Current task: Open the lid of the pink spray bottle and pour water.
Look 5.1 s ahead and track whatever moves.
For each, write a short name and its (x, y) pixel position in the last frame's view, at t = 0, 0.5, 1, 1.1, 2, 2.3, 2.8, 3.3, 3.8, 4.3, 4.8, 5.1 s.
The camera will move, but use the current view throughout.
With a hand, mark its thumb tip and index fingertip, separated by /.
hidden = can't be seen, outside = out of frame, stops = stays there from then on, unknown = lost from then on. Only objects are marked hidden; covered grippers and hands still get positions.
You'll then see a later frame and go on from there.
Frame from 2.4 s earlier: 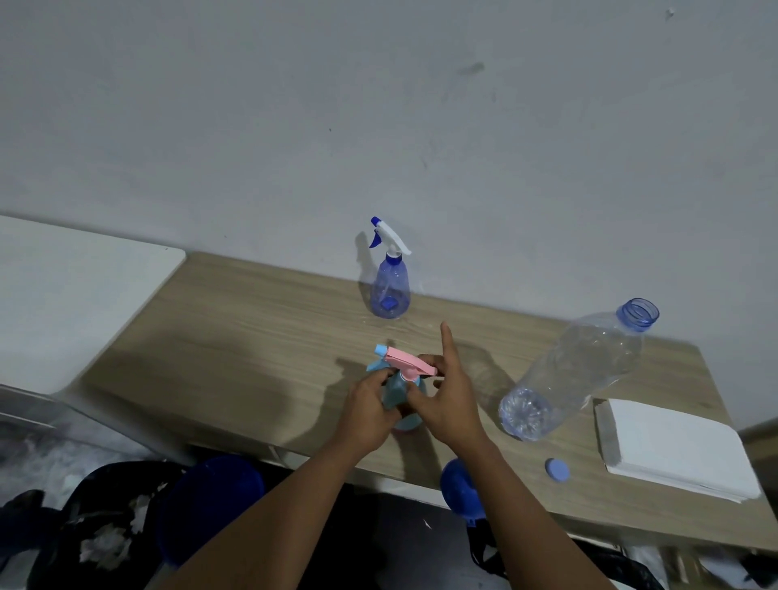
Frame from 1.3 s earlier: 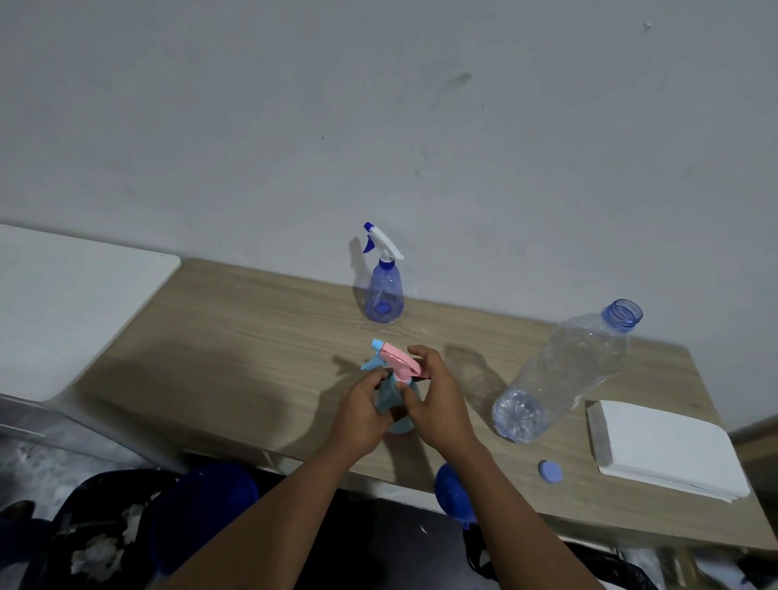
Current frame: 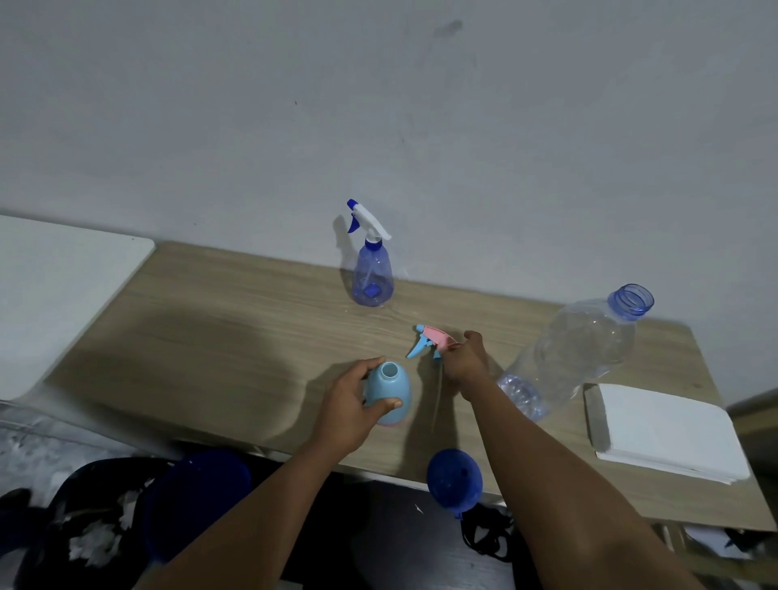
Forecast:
light blue spray bottle with pink base: (388, 393) (390, 394) (390, 393) (390, 393) (388, 395) (388, 398) (390, 414) (388, 401) (404, 412) (402, 415) (408, 426) (407, 425)
blue funnel: (453, 479) (453, 479) (452, 475) (451, 472) (428, 380) (421, 363) (380, 357) (405, 366) stops
large clear plastic bottle: (571, 354) (571, 354) (571, 354) (571, 354) (571, 354) (571, 354) (571, 354) (571, 354) (571, 362) (577, 367) (565, 414) (592, 403)
left hand: (397, 402)/(386, 362) (396, 405)/(386, 366) (397, 405)/(385, 366) (398, 404)/(385, 365) (399, 404)/(387, 366) (398, 405)/(388, 369) (394, 404)/(387, 381) (399, 406)/(384, 377) (409, 416)/(399, 388) (425, 419)/(381, 363) (426, 407)/(396, 354) (426, 404)/(391, 351)
right hand: (443, 344)/(466, 332) (445, 374)/(453, 361) (448, 515)/(457, 450) (447, 508)/(455, 450) (411, 402)/(437, 359) (381, 396)/(407, 332) (355, 408)/(375, 311) (458, 380)/(479, 354) (534, 371)/(616, 341) (554, 361)/(612, 308) (506, 420)/(510, 339) (514, 405)/(507, 331)

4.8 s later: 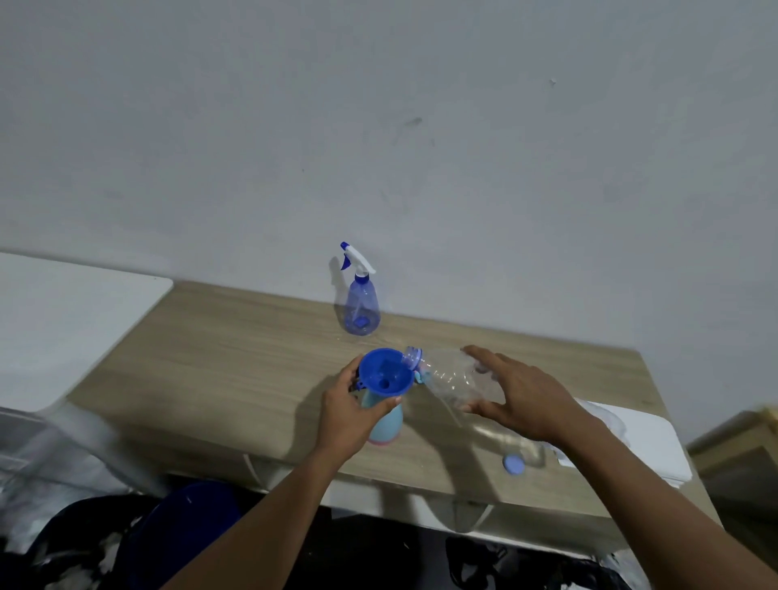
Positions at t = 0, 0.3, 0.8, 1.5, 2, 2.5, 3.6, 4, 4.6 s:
blue funnel: (385, 372) (385, 372) (385, 372) (385, 372) (385, 372) (385, 372) (389, 362) (433, 368) (411, 430)
large clear plastic bottle: (504, 395) (525, 386) (527, 372) (529, 366) (506, 364) (515, 359) (512, 351) stops
left hand: (399, 402)/(375, 357) (400, 399)/(371, 357) (402, 396)/(375, 354) (401, 398)/(376, 357) (401, 400)/(374, 357) (400, 401)/(370, 357) (394, 406)/(371, 357) (391, 407)/(384, 381) (384, 402)/(375, 376)
right hand: (461, 404)/(463, 341) (468, 394)/(461, 336) (464, 383)/(452, 327) (467, 380)/(456, 324) (484, 359)/(510, 312) (506, 355)/(545, 324) (375, 390)/(406, 338) (416, 385)/(451, 347) (404, 459)/(417, 403)

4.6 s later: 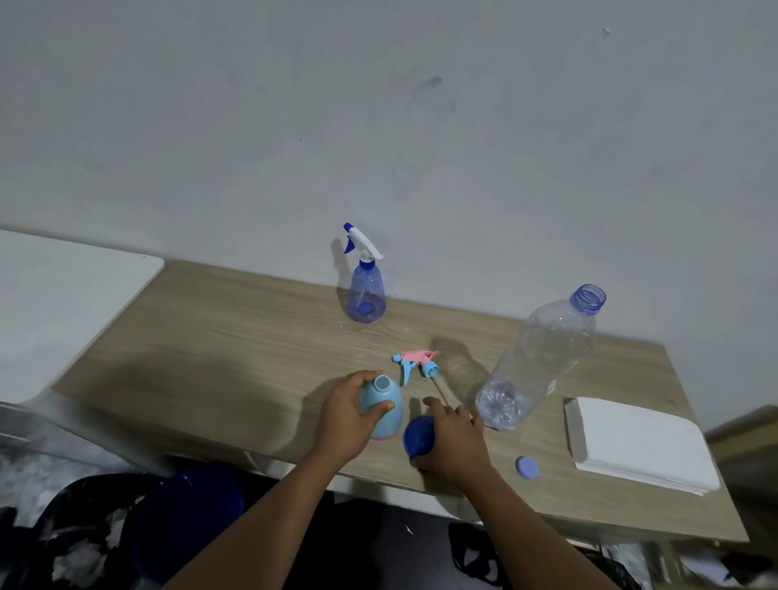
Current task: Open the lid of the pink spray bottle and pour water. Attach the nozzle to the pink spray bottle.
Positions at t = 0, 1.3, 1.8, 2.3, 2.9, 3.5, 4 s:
pink spray nozzle: (416, 360) (415, 306) (375, 372) (379, 375) (380, 370) (388, 370) (387, 369)
blue funnel: (421, 437) (436, 444) stops
left hand: (391, 404)/(381, 376) (391, 405)/(381, 379) (383, 406)/(377, 387) (383, 411)/(373, 390) stops
right hand: (411, 463)/(426, 402) (406, 327)/(407, 309) (374, 386)/(372, 373) (373, 389)/(383, 375) (375, 403)/(388, 384) (374, 395)/(380, 378) (370, 390)/(384, 379)

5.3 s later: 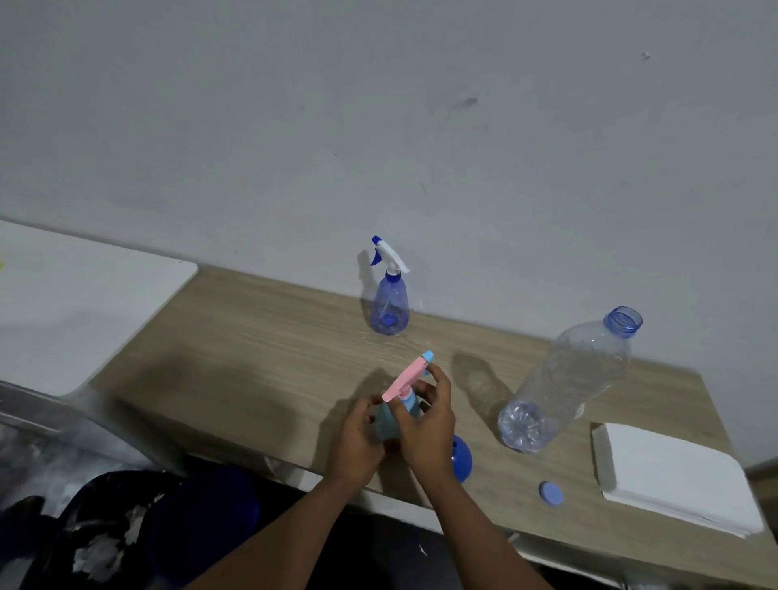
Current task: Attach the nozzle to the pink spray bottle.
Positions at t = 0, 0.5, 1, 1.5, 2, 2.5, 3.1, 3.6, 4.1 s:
light blue spray bottle with pink base: (394, 418) (400, 422) (431, 492) (448, 511) (431, 411) (439, 327) (434, 315) stops
pink spray nozzle: (408, 377) (432, 356) (394, 395) (401, 407) (439, 339) (443, 287) (438, 274) stops
left hand: (393, 437)/(388, 403) (324, 425)/(292, 381) (308, 462)/(286, 391) (304, 474)/(286, 393) (318, 454)/(296, 388) (320, 452)/(298, 387) (321, 451)/(300, 386) (321, 451)/(298, 385) (361, 474)/(359, 427)
right hand: (388, 397)/(425, 362) (424, 353)/(413, 346) (395, 372)/(386, 392) (400, 382)/(415, 402) (439, 347)/(445, 354) (448, 301)/(453, 296) (444, 281)/(446, 273) (443, 325)/(466, 301) (499, 490)/(508, 478)

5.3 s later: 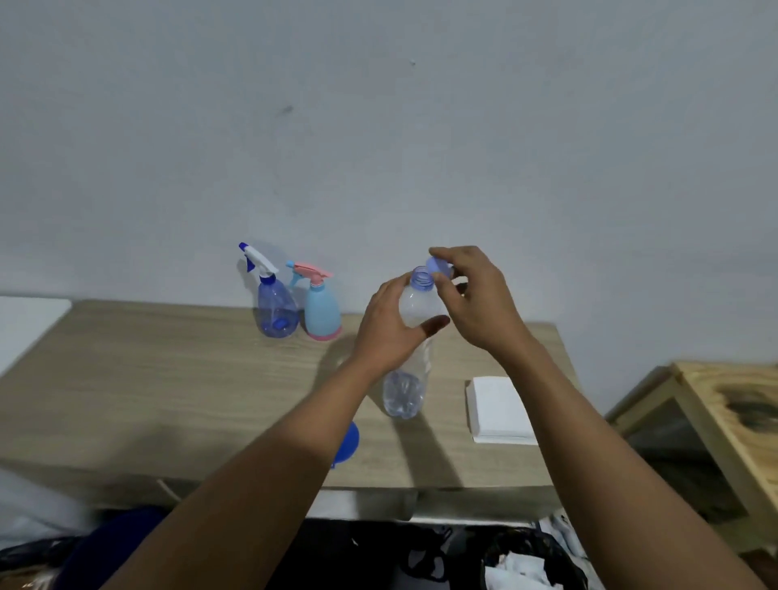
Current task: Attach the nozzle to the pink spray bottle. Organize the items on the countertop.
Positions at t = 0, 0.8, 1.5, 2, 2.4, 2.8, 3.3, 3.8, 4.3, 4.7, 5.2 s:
blue funnel: (346, 443) (346, 443) (346, 443) (338, 436) (339, 415) (362, 327) stops
large clear plastic bottle: (411, 347) (410, 352) (409, 351) (411, 341) (409, 331) (406, 265) (408, 264) (402, 260) stops
blue bottle cap: (439, 266) (423, 275) (423, 279) (423, 279) (421, 270) (414, 206) (417, 209) (410, 206) stops
left hand: (448, 317)/(415, 274) (442, 320)/(411, 284) (444, 346)/(399, 274) (358, 459)/(327, 414) (347, 429)/(330, 397) (364, 334)/(353, 313) (369, 334)/(357, 318) (366, 332)/(349, 302) (428, 366)/(414, 350) (496, 403)/(485, 379) (490, 410)/(488, 406)
right hand: (438, 272)/(433, 250) (405, 279)/(417, 271) (400, 292)/(415, 254) (385, 388)/(430, 350) (382, 375)/(418, 344) (383, 307)/(405, 281) (386, 304)/(415, 283) (380, 303)/(416, 278) (496, 342)/(504, 329) (566, 402)/(570, 396) (560, 414)/(560, 415)

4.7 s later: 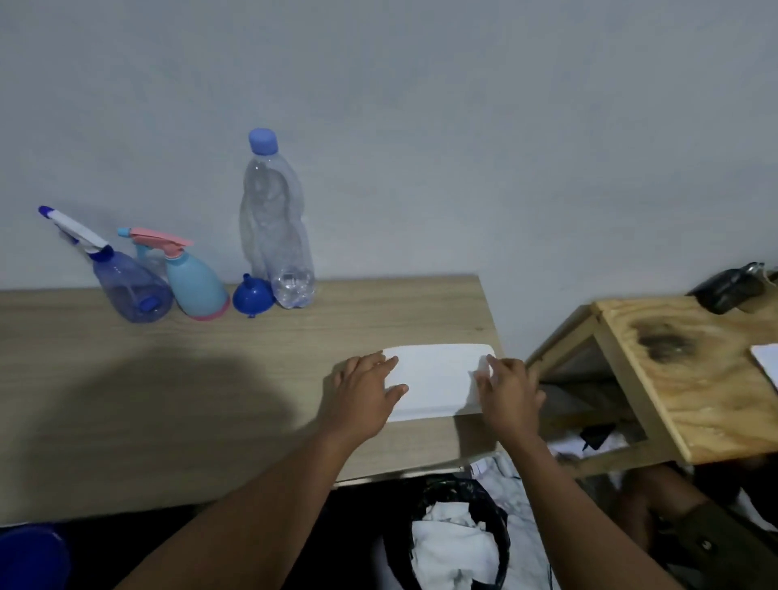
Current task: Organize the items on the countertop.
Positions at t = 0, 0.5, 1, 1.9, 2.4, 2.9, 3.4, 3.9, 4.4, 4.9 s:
white paper towel sheet: (438, 381) (438, 381) (438, 381) (439, 381) (439, 380) (442, 381) (444, 380) (448, 368) (446, 371) (451, 363)
left hand: (404, 382)/(395, 354) (401, 387)/(399, 383) (400, 394)/(401, 394) (392, 368)/(394, 358) (398, 364)/(382, 342) (401, 373)/(399, 364) (411, 376)/(404, 348) (415, 370)/(402, 343) (406, 370)/(399, 350) (413, 365)/(414, 347)
right hand: (482, 370)/(487, 361) (477, 381)/(477, 382) (479, 382)/(479, 368) (477, 377)/(475, 378) (476, 374)/(474, 372) (477, 374)/(497, 358) (482, 372)/(498, 362) (504, 367)/(503, 360) (490, 366)/(498, 355) (495, 349)/(499, 328)

